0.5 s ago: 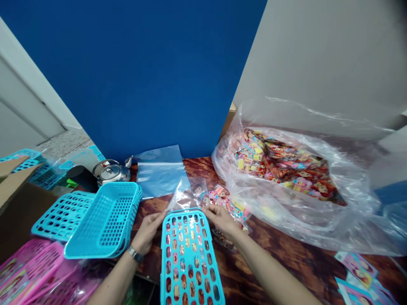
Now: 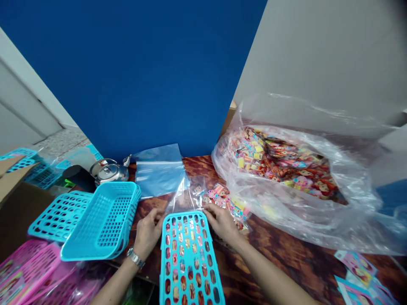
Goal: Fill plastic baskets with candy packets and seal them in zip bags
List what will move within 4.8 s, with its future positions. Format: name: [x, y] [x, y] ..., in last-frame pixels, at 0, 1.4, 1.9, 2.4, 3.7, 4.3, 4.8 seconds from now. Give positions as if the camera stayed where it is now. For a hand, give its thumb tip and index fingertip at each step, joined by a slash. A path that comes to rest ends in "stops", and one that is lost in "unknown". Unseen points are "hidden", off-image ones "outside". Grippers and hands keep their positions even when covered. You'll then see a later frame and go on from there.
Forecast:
lidded blue basket of candy: [189, 261] [189, 269] [185, 274] [182, 262] [175, 237] [184, 233] [206, 208]
clear zip bag: [187, 200] [184, 217] [178, 222] [177, 223] [178, 200] [182, 209] [201, 193]
left hand: [166, 217]/[165, 212] [152, 245]/[149, 234] [157, 253]/[171, 251] unknown
right hand: [206, 212]/[201, 209] [219, 241]/[213, 231] [214, 251]/[198, 238] [216, 246]/[203, 230] [216, 244]/[207, 212] [228, 268]/[208, 210] [241, 220]/[221, 202]

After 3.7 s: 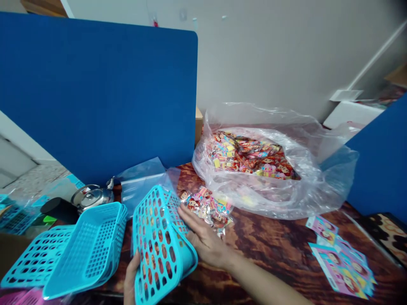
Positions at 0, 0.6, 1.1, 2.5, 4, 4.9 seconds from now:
lidded blue basket of candy: [162, 243] [169, 237] [188, 210] [164, 218] [161, 222] [161, 218]
clear zip bag: [160, 208] [164, 214] [181, 197] [163, 206] [166, 205] [163, 207]
left hand: [143, 254]/[144, 239] [153, 242]/[153, 233] [158, 259]/[159, 243] [147, 239]/[149, 224] [141, 248]/[146, 226] [137, 242]/[143, 224]
right hand: [191, 235]/[182, 211] [198, 249]/[186, 210] [214, 212]/[200, 201] [184, 239]/[184, 214] [194, 218]/[190, 209] [199, 208]/[191, 199]

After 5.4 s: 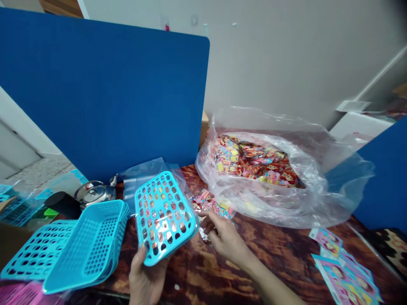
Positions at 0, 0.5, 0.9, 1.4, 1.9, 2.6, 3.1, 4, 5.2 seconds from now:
lidded blue basket of candy: [165, 217] [166, 221] [177, 227] [185, 221] [185, 224] [174, 225] [175, 217] [177, 219] [166, 240]
clear zip bag: [163, 207] [165, 211] [177, 214] [181, 210] [182, 211] [173, 221] [175, 217] [177, 227] [171, 251]
left hand: [143, 242]/[147, 225] [145, 245]/[145, 228] [153, 246]/[155, 231] [152, 244]/[150, 229] [152, 272]/[150, 259] [156, 251]/[150, 236] [156, 254]/[154, 241] [144, 294]/[147, 288] [155, 242]/[164, 235]
right hand: [213, 230]/[198, 213] [204, 230]/[197, 224] [205, 205]/[198, 192] [200, 212]/[200, 193] [201, 213]/[205, 193] [192, 227]/[189, 204] [194, 226]/[192, 205] [196, 225]/[198, 204] [198, 243]/[190, 221]

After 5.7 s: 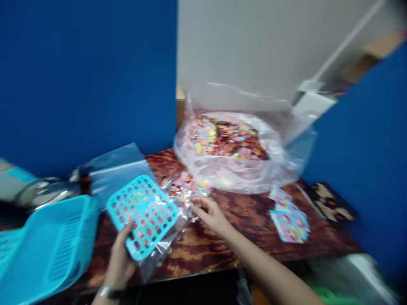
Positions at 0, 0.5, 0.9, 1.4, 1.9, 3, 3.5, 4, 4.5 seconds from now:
cartoon label card: [286, 225] [287, 222] [282, 220] [204, 268] [173, 244] [150, 215] [144, 207] [145, 206] [149, 205]
right hand: [191, 208]/[187, 201] [284, 227]/[296, 221] [296, 225]/[298, 220] [212, 245]/[208, 246] [184, 228]/[183, 225] [163, 250]/[150, 236] [156, 244]/[142, 231] [185, 215]/[178, 203] [174, 221]/[170, 205]

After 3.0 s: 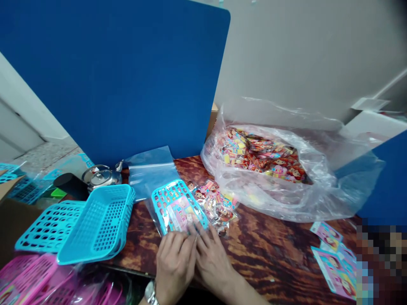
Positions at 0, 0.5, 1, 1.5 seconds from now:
cartoon label card: [183, 214] [177, 206] stops
left hand: [191, 243]/[197, 237] [192, 247]/[199, 243] [156, 220]/[144, 215] [171, 219]/[172, 214]
right hand: [190, 253]/[179, 235] [183, 244]/[172, 228] [217, 223]/[210, 209] [202, 227]/[199, 210]

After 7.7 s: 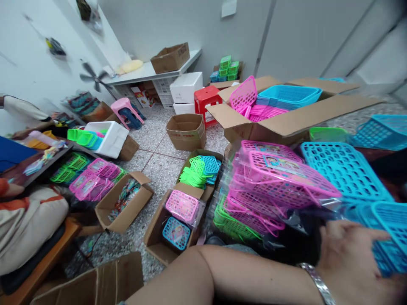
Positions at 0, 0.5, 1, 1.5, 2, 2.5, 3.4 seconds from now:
empty blue basket: [391, 229] outside outside hidden outside outside outside
stack of blue baskets: [385, 250] [392, 247] [400, 244] outside outside outside outside

